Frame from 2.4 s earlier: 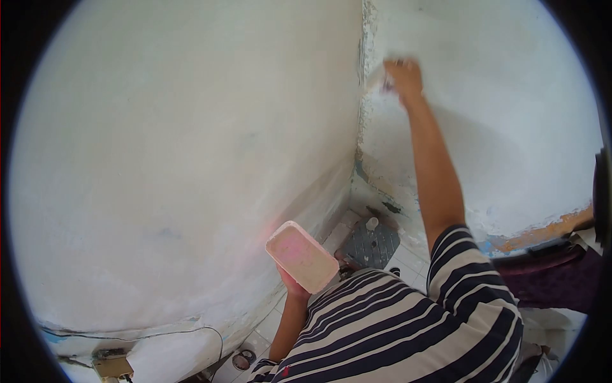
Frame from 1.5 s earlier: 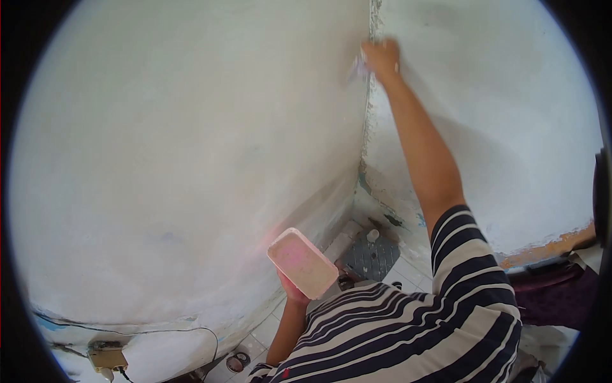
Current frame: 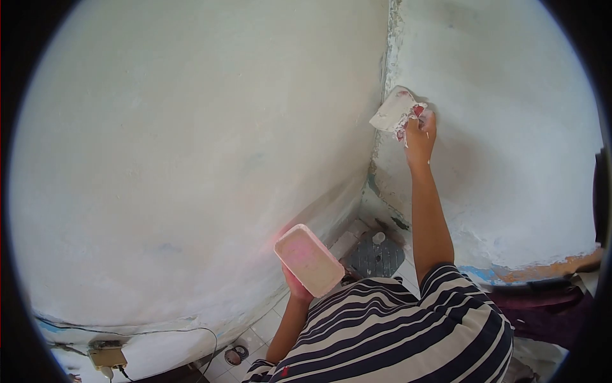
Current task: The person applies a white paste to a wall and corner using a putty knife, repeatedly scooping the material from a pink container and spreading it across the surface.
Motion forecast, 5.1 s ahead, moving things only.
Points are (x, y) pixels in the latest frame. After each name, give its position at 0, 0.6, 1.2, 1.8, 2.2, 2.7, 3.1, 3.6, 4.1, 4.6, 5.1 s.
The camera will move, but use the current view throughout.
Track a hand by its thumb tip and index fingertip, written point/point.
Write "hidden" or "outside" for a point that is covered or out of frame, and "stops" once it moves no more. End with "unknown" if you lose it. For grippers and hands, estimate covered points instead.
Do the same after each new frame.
paste-covered wide putty knife: (395, 111) (386, 58) (390, 73) (386, 75) (380, 46) (369, 95) (376, 138) (370, 86) (370, 181) (372, 110) (356, 98)
right hand: (410, 114)/(411, 112) (391, 40)/(391, 46) (399, 53)/(396, 60) (393, 54)/(394, 68) (392, 26)/(393, 39) (381, 75)/(381, 81) (392, 129)/(390, 134) (395, 75)/(390, 77) (372, 173)/(371, 176) (388, 104)/(385, 108) (363, 79)/(370, 83)

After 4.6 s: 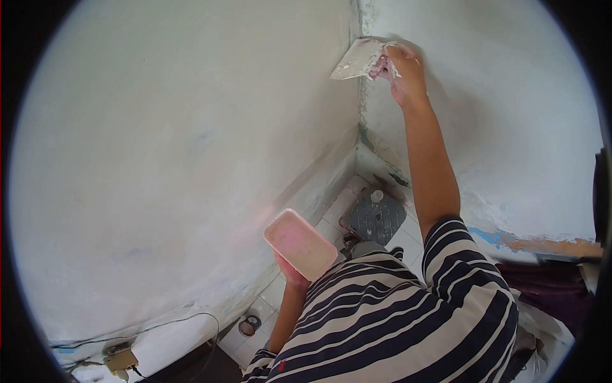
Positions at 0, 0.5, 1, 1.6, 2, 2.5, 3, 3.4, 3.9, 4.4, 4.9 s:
paste-covered wide putty knife: (361, 60) (340, 46) (353, 76) (360, 84) outside (349, 45) (360, 74) (360, 93) (368, 87) (351, 86) (356, 89)
right hand: (383, 52)/(379, 57) (347, 23)/(356, 27) (364, 44)/(367, 51) (371, 47)/(378, 56) outside (359, 12)/(365, 24) (378, 52)/(381, 65) (372, 92)/(372, 96) (369, 97)/(367, 101) (350, 104)/(351, 86) (361, 106)/(355, 90)

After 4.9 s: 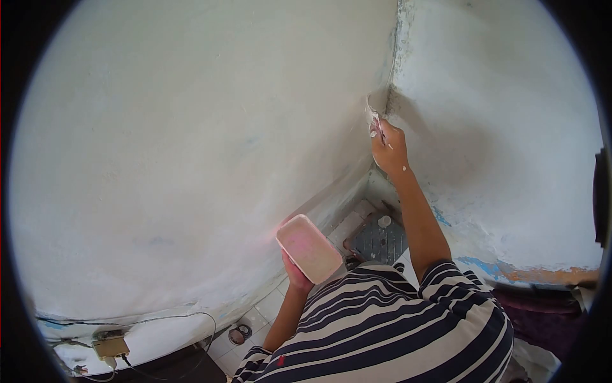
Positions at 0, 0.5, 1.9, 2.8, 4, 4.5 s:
paste-covered wide putty knife: (373, 115) (371, 116) (372, 76) (373, 120) (372, 135) (375, 60)
right hand: (375, 130)/(372, 116) (379, 133)/(370, 116) (385, 58)/(381, 60) (387, 101)/(384, 103) (387, 132)/(387, 134) (407, 67)/(400, 63)

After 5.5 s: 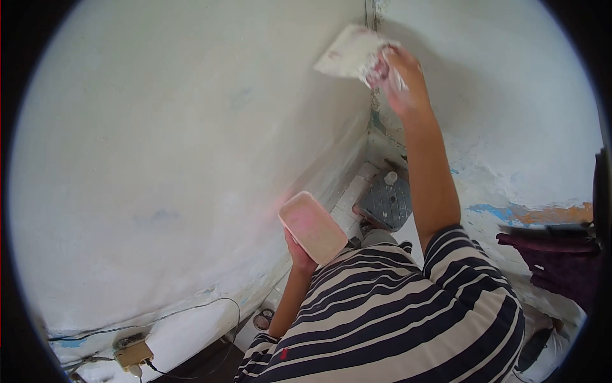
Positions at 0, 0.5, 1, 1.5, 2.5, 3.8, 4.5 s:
pink plastic container: (313, 228) (310, 235) (312, 232) (311, 229) (309, 229) (323, 204) (314, 218)
paste-covered wide putty knife: (352, 55) (349, 118) (374, 127) (359, 47) (375, 47) (381, 7) (361, 57)
left hand: (285, 226)/(307, 211) (283, 233)/(305, 220) (284, 231)/(305, 218) (284, 228)/(307, 212) (278, 231)/(300, 212) (291, 206)/(318, 189) (285, 222)/(307, 203)
right hand: (384, 55)/(379, 58) (353, 105)/(354, 106) (373, 118)/(370, 120) (373, 34)/(370, 40) (381, 34)/(379, 38) outside/(395, 9) (377, 46)/(375, 43)

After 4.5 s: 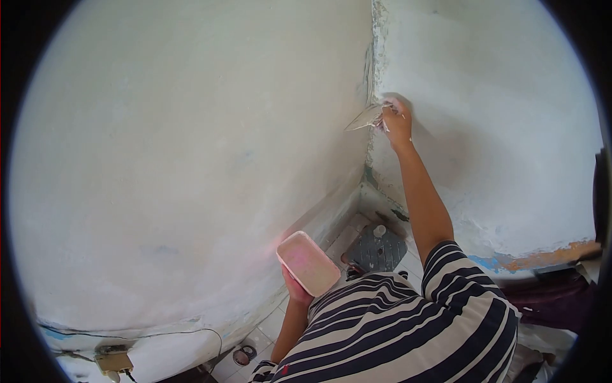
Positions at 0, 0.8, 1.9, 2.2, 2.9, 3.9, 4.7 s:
paste-covered wide putty knife: (368, 118) (347, 80) (352, 106) outside (341, 21) (360, 124) (360, 146)
right hand: (384, 109)/(382, 106) (360, 73)/(359, 60) (361, 97)/(357, 89) outside (366, 19)/(360, 6) (375, 111)/(373, 108) (381, 140)/(378, 140)

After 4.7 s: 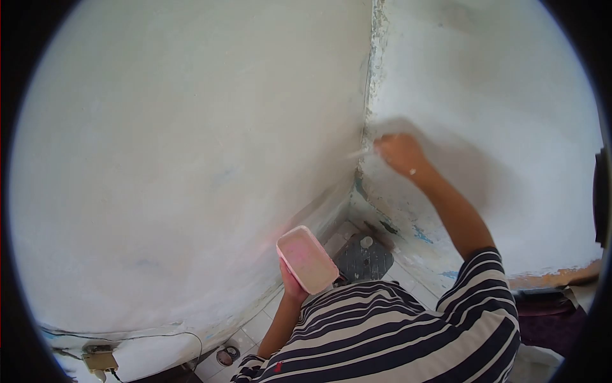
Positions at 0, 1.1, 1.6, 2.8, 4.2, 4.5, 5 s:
paste-covered wide putty knife: (363, 151) (366, 162) (353, 168) (360, 183) (354, 185) (346, 163) (335, 196)
left hand: (280, 258)/(304, 245) (280, 260)/(300, 248) (278, 265)/(299, 253) (279, 264)/(297, 252) (276, 258)/(294, 244) stops
right hand: (383, 148)/(380, 147) (385, 162)/(380, 160) (361, 170)/(360, 168) (370, 182)/(369, 181) (365, 182)/(361, 183) (360, 161)/(356, 160) (349, 194)/(347, 195)

